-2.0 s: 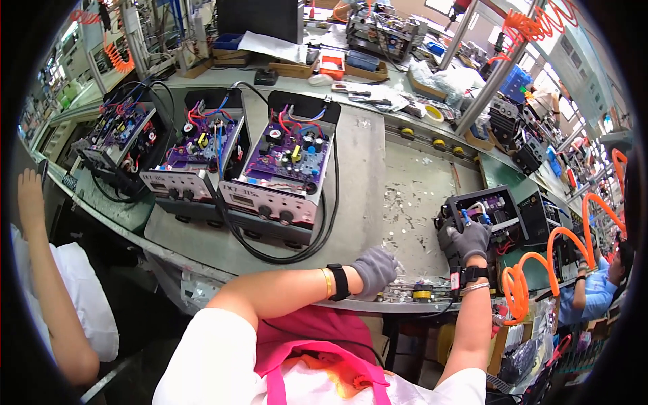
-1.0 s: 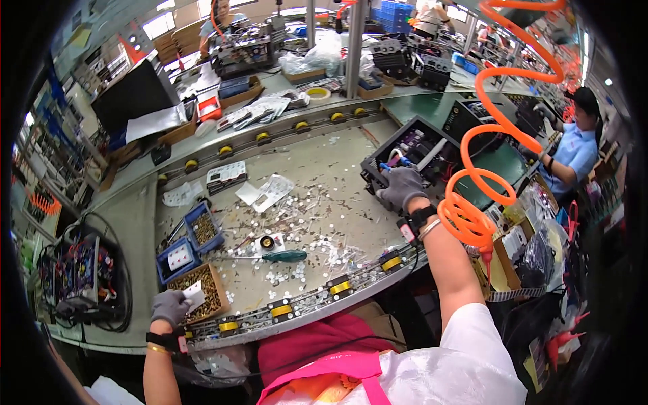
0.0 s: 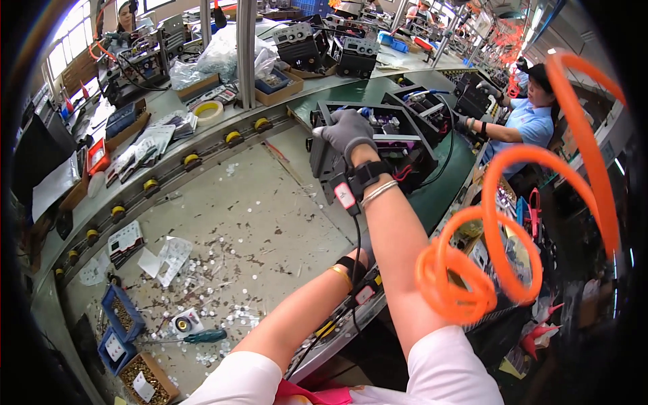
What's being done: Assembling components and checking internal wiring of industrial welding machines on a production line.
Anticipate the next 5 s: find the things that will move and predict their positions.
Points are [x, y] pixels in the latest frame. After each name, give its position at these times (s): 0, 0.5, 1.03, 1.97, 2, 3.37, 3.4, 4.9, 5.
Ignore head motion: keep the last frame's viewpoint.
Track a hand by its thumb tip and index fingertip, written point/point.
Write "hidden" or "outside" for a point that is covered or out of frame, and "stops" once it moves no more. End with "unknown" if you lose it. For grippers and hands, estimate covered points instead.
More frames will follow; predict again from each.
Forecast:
green pallet board: [405, 157] [390, 143] [387, 145] [289, 240] [282, 248] [183, 308] stops
open black welding machine: [373, 150] [359, 146] [352, 145] [257, 229] [250, 237] [214, 394] [216, 395] [221, 388] [221, 388]
open black welding machine: [425, 111] [425, 111] [425, 111] [425, 111] [425, 111] [202, 181] [194, 188] [141, 288] [141, 288]
white playing card: [143, 387] [143, 387] [143, 387] [143, 387] [143, 387] [143, 387] [143, 387] [141, 379] [125, 367]
left hand: [399, 242]/[399, 235] [411, 235]/[411, 230] [412, 233]/[413, 229] [251, 317]/[253, 317] [238, 326]/[239, 326] [178, 392]/[131, 356] [185, 395]/[136, 360] [147, 382]/[134, 370] [134, 371]/[118, 357]
right hand: [316, 133]/[333, 129] [305, 130]/[315, 130] [297, 142]/[311, 134] [171, 227]/[186, 213] [165, 237]/[179, 222] [175, 187]/[164, 176] [168, 196]/[154, 185] [567, 288]/[561, 275] [544, 251]/[527, 246]

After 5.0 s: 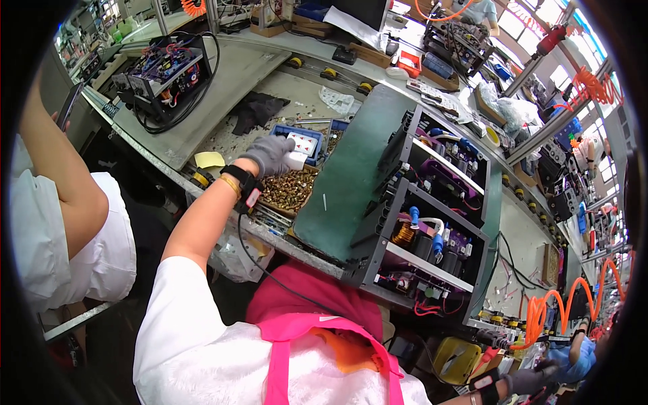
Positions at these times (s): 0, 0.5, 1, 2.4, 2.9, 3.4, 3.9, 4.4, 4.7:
white playing card: [296, 160] [301, 146] stops
pneumatic screwdriver: hidden [496, 338] [492, 341] [542, 377] [525, 392] [466, 397] [452, 404] [458, 399] [465, 397]
small brass screw: hidden hidden hidden hidden [319, 177] [394, 294] [386, 294] [388, 293] [391, 299]
left hand: [286, 169]/[289, 149] [288, 184]/[286, 166] [284, 183]/[290, 172] [290, 177]/[295, 175] [311, 172]/[316, 184] [386, 283]/[397, 286] [386, 289]/[392, 311] [393, 288]/[397, 309] [399, 291]/[406, 305]
right hand: [553, 369]/[548, 362] [507, 344]/[515, 344] [492, 335]/[503, 322] [548, 370]/[556, 361] [534, 396]/[542, 388] outside/[510, 401] outside outside outside

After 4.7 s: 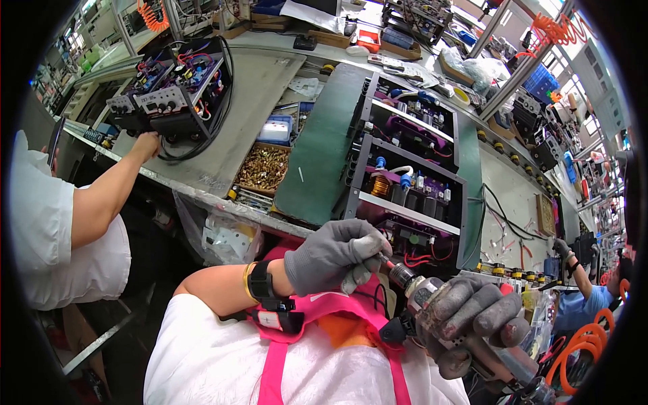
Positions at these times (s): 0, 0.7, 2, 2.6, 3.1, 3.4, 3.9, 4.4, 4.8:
pneumatic screwdriver: [466, 326] [562, 260] [515, 153] [506, 146] [545, 170] [545, 178] [540, 191] [568, 212] [567, 215]
small brass screw: [380, 256] [487, 203] [442, 198] [438, 197] hidden hidden hidden hidden hidden
small brass screw: hidden hidden hidden hidden [449, 153] [442, 154] [445, 167] [475, 152] [479, 162]
left hand: [375, 231]/[387, 249] [439, 185]/[424, 172] [413, 187]/[422, 166] [435, 159]/[423, 158] [442, 131]/[445, 145] [440, 129]/[445, 153] [439, 135]/[437, 162] [409, 171]/[402, 158] [393, 159]/[394, 157]
right hand: [454, 357]/[521, 329] [562, 286]/[596, 248] [489, 149]/[499, 127] [481, 147]/[490, 123] [569, 176]/[574, 131] [563, 192]/[578, 144] [551, 212]/[577, 151] [586, 216]/[610, 182] [575, 224]/[604, 190]

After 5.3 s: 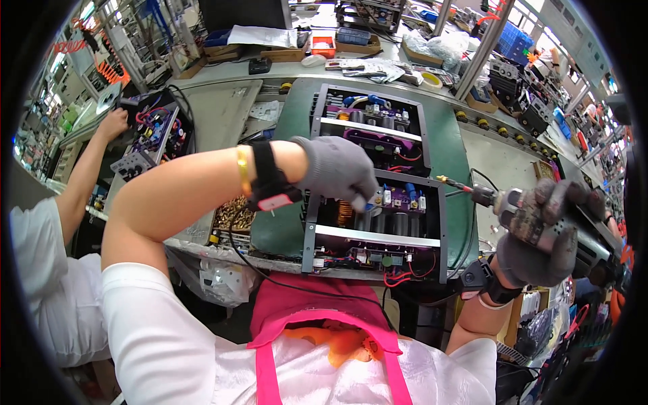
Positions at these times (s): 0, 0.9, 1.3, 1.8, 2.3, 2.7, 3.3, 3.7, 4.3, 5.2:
pneumatic screwdriver: [552, 225] [484, 153] [471, 143] [467, 130] [502, 139] [497, 136] [495, 131] [530, 115] [523, 106] [463, 77]
small brass screw: [442, 179] [398, 201] [397, 202] [397, 201] hidden hidden hidden hidden hidden hidden
small brass screw: hidden hidden hidden hidden [365, 154] [366, 152] [380, 148] [410, 100] [424, 101] [398, 126]
left hand: [343, 213]/[355, 204] [385, 201]/[377, 192] [379, 192]/[375, 177] [389, 172]/[384, 164] [368, 138]/[380, 160] [355, 126]/[376, 146] [375, 122]/[389, 155] [373, 71]/[376, 73] [354, 115]/[368, 104] [368, 128]/[373, 126]
right hand: [568, 241]/[598, 190] [449, 160]/[454, 120] [430, 152]/[438, 121] [430, 144]/[437, 105] [523, 132]/[525, 66] [495, 133]/[508, 69] [497, 129]/[509, 68] [561, 114]/[567, 67] [538, 105]/[541, 67] [452, 68]/[451, 53]

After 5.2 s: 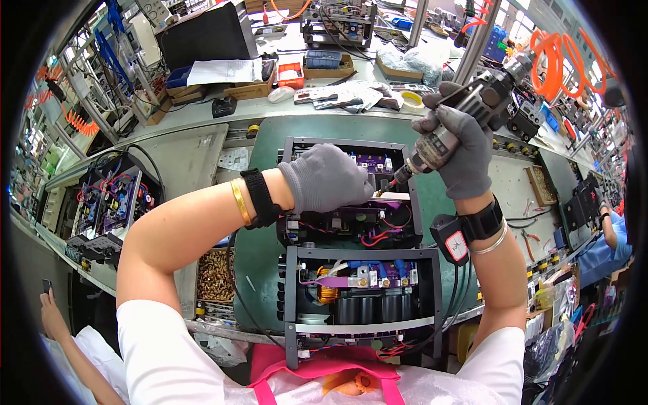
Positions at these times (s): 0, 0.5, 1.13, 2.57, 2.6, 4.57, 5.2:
pneumatic screwdriver: [461, 119] [424, 92] [416, 93] [476, 109] [476, 109] [471, 120] [418, 92]
small brass screw: [381, 192] [381, 163] [383, 162] hidden hidden hidden hidden
small brass screw: hidden hidden hidden [357, 152] [357, 152] [362, 139] [366, 156]
left hand: [344, 190]/[350, 186] [360, 162]/[363, 155] [363, 163]/[354, 149] [361, 131]/[374, 137] [368, 137]/[377, 135] [356, 146]/[352, 154] [351, 168]/[351, 167]
right hand: [447, 110]/[443, 86] [396, 94]/[398, 78] [389, 96]/[391, 83] [466, 89]/[469, 53] [465, 91]/[468, 55] [446, 104]/[459, 71] [381, 103]/[386, 72]

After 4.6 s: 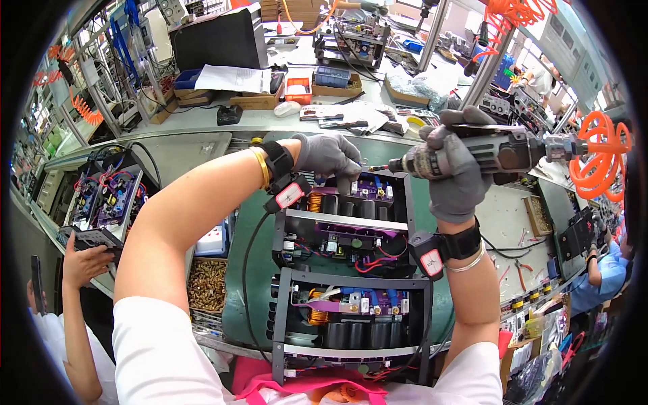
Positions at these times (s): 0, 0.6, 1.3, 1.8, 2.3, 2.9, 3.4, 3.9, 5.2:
pneumatic screwdriver: [476, 156] [426, 124] [413, 116] [391, 110] [555, 206] [508, 340] [510, 333] [507, 325] hidden
small brass screw: [367, 168] [368, 185] [367, 189] hidden hidden hidden hidden hidden hidden
red glue bottle: hidden hidden hidden hidden hidden hidden hidden [491, 352] [351, 150]
left hand: [358, 171]/[354, 178] [351, 193]/[352, 191] [345, 174]/[343, 168] [348, 169]/[348, 169] [257, 216]/[269, 189] [247, 315]/[249, 309] [264, 333]/[267, 325] [256, 319]/[267, 315] [273, 318]/[276, 311]
right hand: [454, 140]/[469, 107] [389, 132]/[396, 102] [389, 117]/[393, 104] [367, 122]/[371, 104] [540, 203]/[544, 166] [506, 328]/[518, 324] [503, 321]/[512, 323] [494, 339]/[507, 332] [339, 158]/[353, 120]

